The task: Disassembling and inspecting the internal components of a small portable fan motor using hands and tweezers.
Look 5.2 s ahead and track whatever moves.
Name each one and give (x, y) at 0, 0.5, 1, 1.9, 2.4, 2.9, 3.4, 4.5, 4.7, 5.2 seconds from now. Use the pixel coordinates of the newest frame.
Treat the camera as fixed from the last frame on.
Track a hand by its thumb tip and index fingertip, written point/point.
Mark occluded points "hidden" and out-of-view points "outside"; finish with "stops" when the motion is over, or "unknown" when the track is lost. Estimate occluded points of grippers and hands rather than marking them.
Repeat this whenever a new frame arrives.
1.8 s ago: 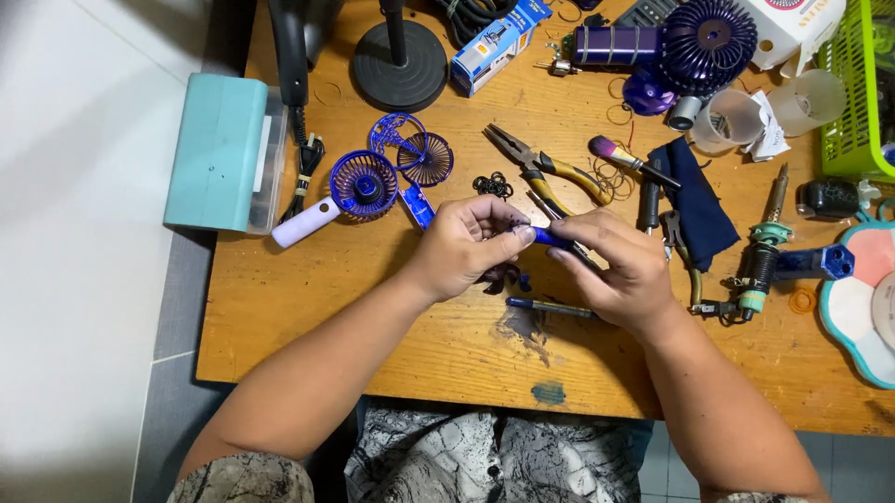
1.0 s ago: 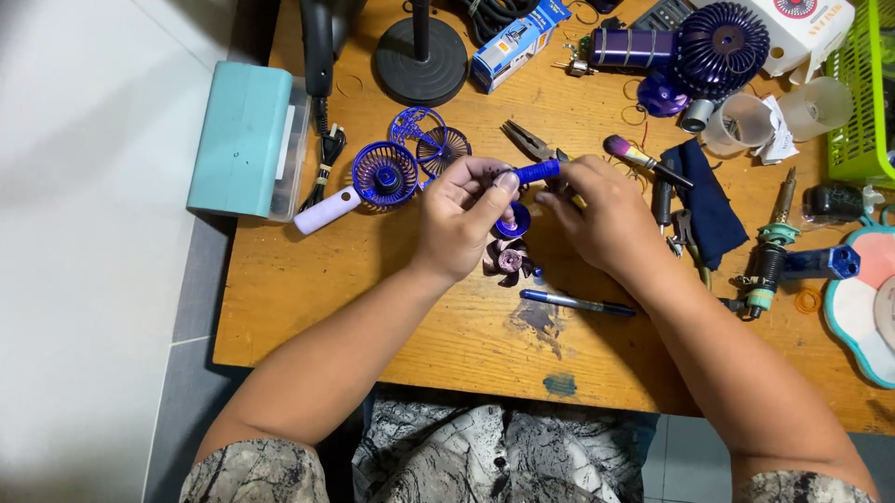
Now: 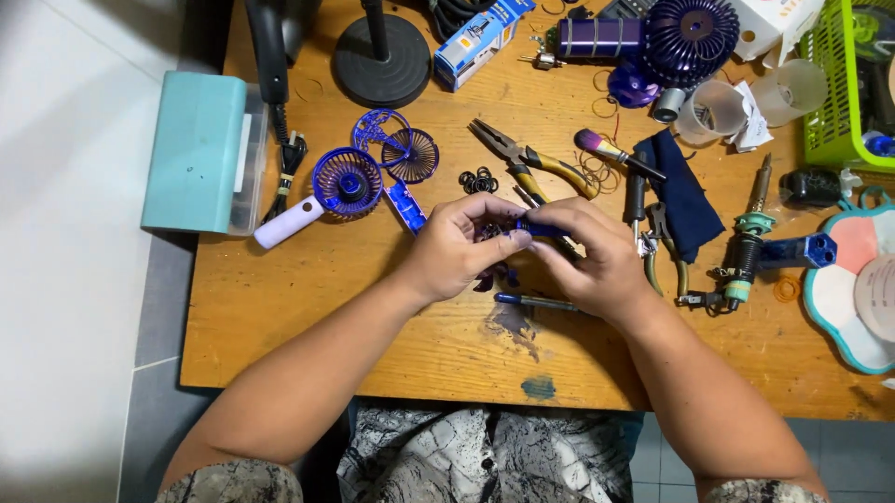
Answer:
blue cylindrical battery: (543, 229) (547, 238) (548, 238) (550, 245) (549, 246) (549, 245) (544, 240) (539, 230) stops
left hand: (526, 234)/(527, 210) (527, 241)/(526, 220) (533, 245)/(535, 225) (527, 247)/(530, 234) (529, 241)/(532, 221) (530, 239)/(532, 220) (528, 239)/(528, 220) (521, 225)/(523, 210) stops
right hand: (526, 242)/(524, 216) (529, 245)/(530, 223) (530, 242)/(530, 225) (528, 260)/(549, 210) (528, 250)/(528, 227) (533, 249)/(531, 229) (528, 250)/(540, 212) (542, 242)/(544, 219) (551, 239)/(554, 208) (542, 240)/(541, 217)

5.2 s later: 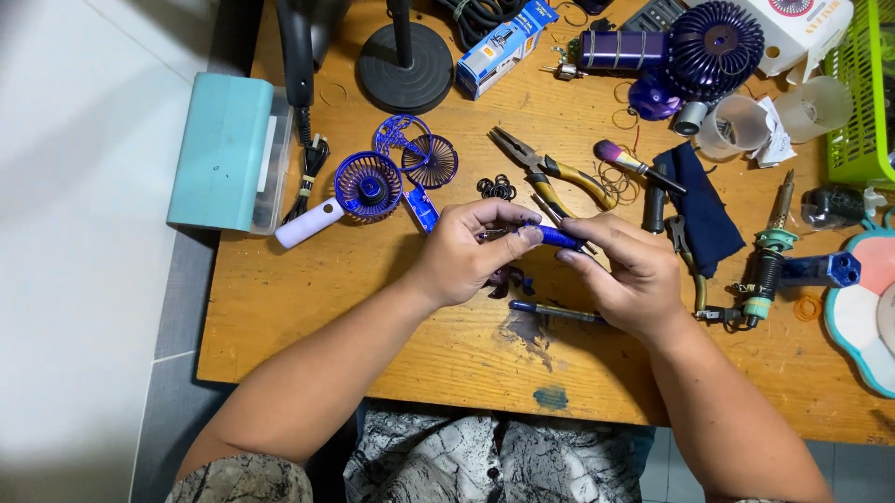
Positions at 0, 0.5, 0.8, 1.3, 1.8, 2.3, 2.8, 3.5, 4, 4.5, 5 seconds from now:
blue cylindrical battery: (554, 236) (502, 171) (499, 175) (532, 194) (566, 251) (574, 256) (577, 260) (571, 254) (568, 256) (566, 255) (564, 249)
left hand: (537, 231)/(538, 217) (481, 174)/(482, 165) (480, 178)/(480, 166) (514, 200)/(512, 180) (546, 249)/(547, 232) (546, 253)/(550, 238) (547, 257)/(548, 244) (546, 251)/(547, 237) (545, 250)/(548, 238) (545, 250)/(548, 239) (542, 240)/(544, 230)
right hand: (561, 249)/(561, 226) (545, 228)/(549, 201) (508, 206)/(522, 188) (545, 229)/(567, 149) (547, 257)/(546, 237) (550, 264)/(555, 244) (552, 266)/(562, 249) (552, 257)/(551, 241) (550, 261)/(549, 243) (547, 260)/(547, 240) (556, 258)/(555, 238)

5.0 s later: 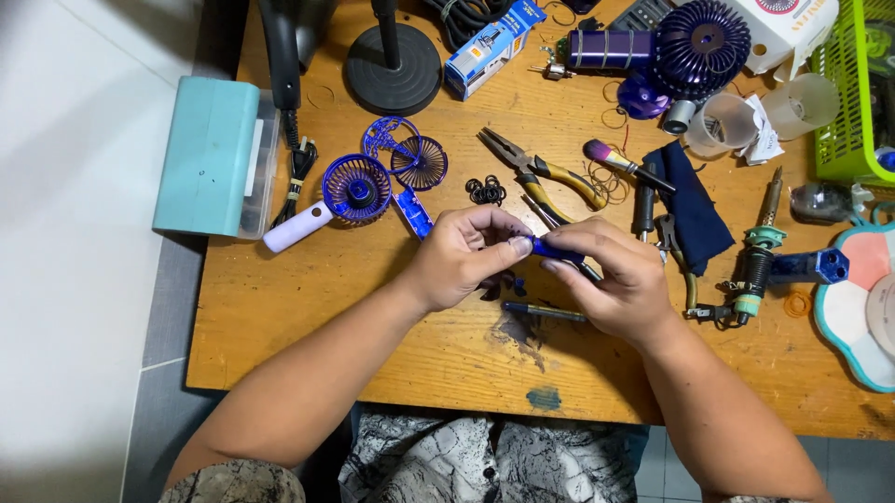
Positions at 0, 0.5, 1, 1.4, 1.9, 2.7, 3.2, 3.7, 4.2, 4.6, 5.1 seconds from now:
blue cylindrical battery: (554, 250) (552, 246) (548, 236) (546, 231) (506, 176) (532, 203) (554, 247) (557, 253) (556, 252) (553, 244) (551, 242)
left hand: (532, 241)/(534, 231) (527, 237)/(529, 229) (519, 229)/(522, 222) (519, 228)/(523, 221) (476, 185)/(477, 179) (507, 208)/(506, 197) (529, 242)/(531, 229) (532, 250)/(532, 238) (532, 248)/(533, 236) (523, 245)/(524, 233) (521, 242)/(522, 232)
right hand: (546, 259)/(544, 239) (548, 256)/(545, 239) (563, 251)/(566, 230) (565, 243)/(574, 222) (542, 228)/(543, 209) (532, 237)/(565, 143) (534, 255)/(539, 234) (537, 256)/(539, 241) (539, 256)/(539, 241) (539, 256)/(549, 219) (547, 254)/(556, 226)

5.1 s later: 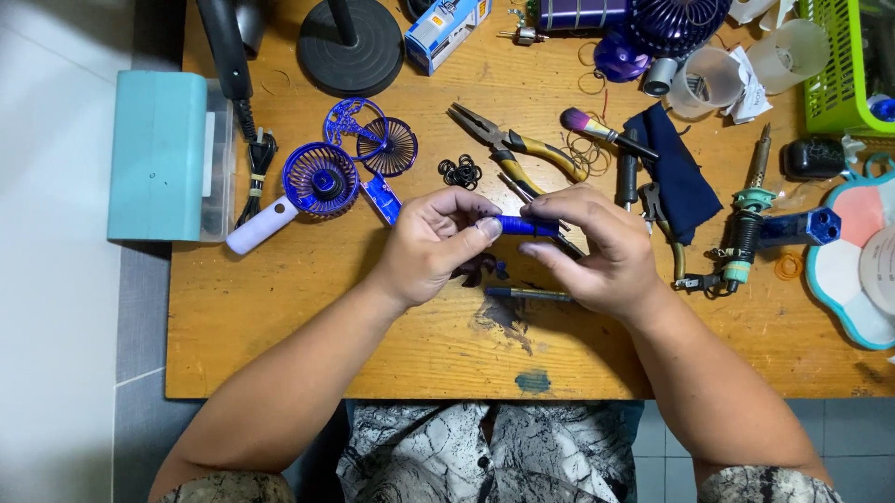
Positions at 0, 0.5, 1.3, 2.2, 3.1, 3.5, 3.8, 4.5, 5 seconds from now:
blue cylindrical battery: (527, 225) (524, 220) (505, 198) (458, 193) (521, 223) (524, 227) (508, 229) stops
blue fan housing with lavender handle: (310, 189) (310, 189) (310, 189) (310, 189) (310, 189) (312, 195) (319, 184) (531, 246) (507, 247)
left hand: (497, 226)/(499, 215) (491, 224)/(496, 211) (468, 202)/(470, 192) (460, 197)/(455, 179) (426, 209)/(413, 166) (294, 238)/(258, 180) (320, 236)/(272, 166) (496, 195)/(524, 169) (484, 201)/(516, 182)
right hand: (523, 238)/(530, 208) (529, 232)/(531, 213) (545, 213)/(551, 193) (492, 211)/(502, 134) (522, 235)/(528, 207) (519, 230)/(533, 210) (522, 227)/(534, 177) (578, 202)/(555, 182) (503, 252)/(518, 204)

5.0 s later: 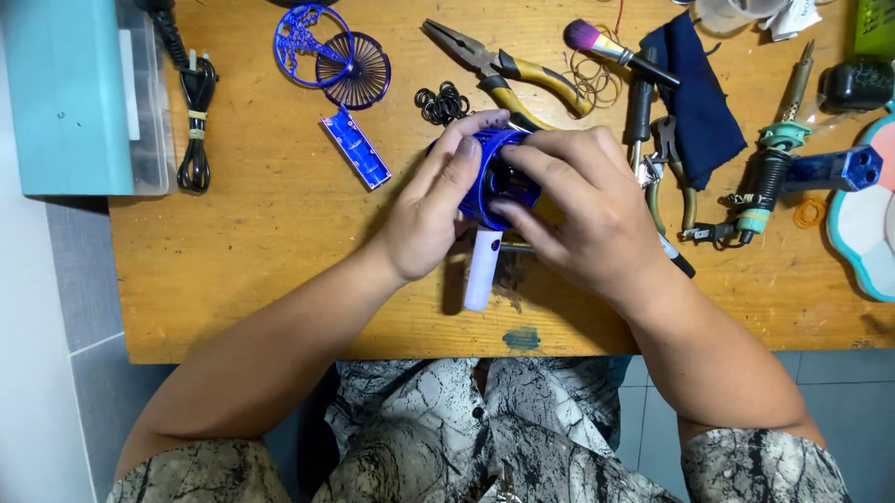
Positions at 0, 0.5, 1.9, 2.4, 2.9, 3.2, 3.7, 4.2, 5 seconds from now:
blue fan housing with lavender handle: (496, 197) (498, 202) (487, 189) (343, 108) (340, 109) (343, 110) (358, 116) (404, 132) (495, 199)
black rubber O-ring: hidden hidden (532, 160) (423, 67) hidden hidden hidden hidden (399, 82)
left hand: (468, 142)/(508, 117) (488, 163)/(513, 125) (464, 128)/(492, 106) (231, 76)/(343, 58) (229, 72)/(359, 61) (235, 72)/(366, 75) (251, 75)/(368, 77) (310, 73)/(388, 48) (472, 154)/(494, 115)
right hand: (491, 203)/(509, 146) (498, 203)/(507, 168) (539, 159)/(536, 159) (436, 68)/(425, 64) (422, 96)/(425, 76) (414, 59)/(428, 68) (434, 117)/(432, 93) (477, 86)/(461, 54) (499, 196)/(497, 166)

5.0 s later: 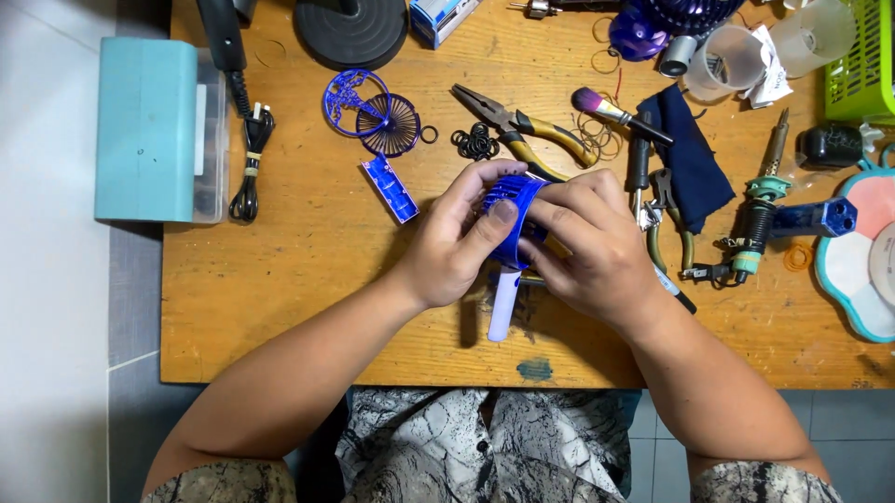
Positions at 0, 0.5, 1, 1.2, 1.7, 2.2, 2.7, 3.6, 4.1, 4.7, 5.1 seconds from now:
blue fan housing with lavender handle: (513, 235) (514, 238) (516, 241) (517, 241) (518, 245) (519, 244) (516, 240) (515, 237) (513, 314) (504, 321) (504, 297)
black rubber O-ring: hidden hidden hidden hidden hidden hidden hidden hidden (531, 131) (421, 130) (417, 139)
left hand: (496, 195)/(513, 164) (498, 197)/(515, 163) (496, 198)/(514, 166) (496, 199)/(514, 166) (497, 196)/(517, 165) (493, 196)/(516, 167) (491, 193)/(514, 165) (494, 192)/(518, 167) (534, 247)/(569, 282) (535, 264)/(563, 299) (520, 231)/(557, 258)
right hand: (518, 232)/(517, 206) (517, 233)/(517, 206) (519, 235)/(517, 212) (517, 236)/(520, 213) (519, 240)/(522, 217) (521, 239)/(522, 216) (522, 234)/(517, 209) (528, 224)/(524, 212) (543, 126)/(544, 122) (428, 129)/(426, 124) (478, 107)/(469, 83)

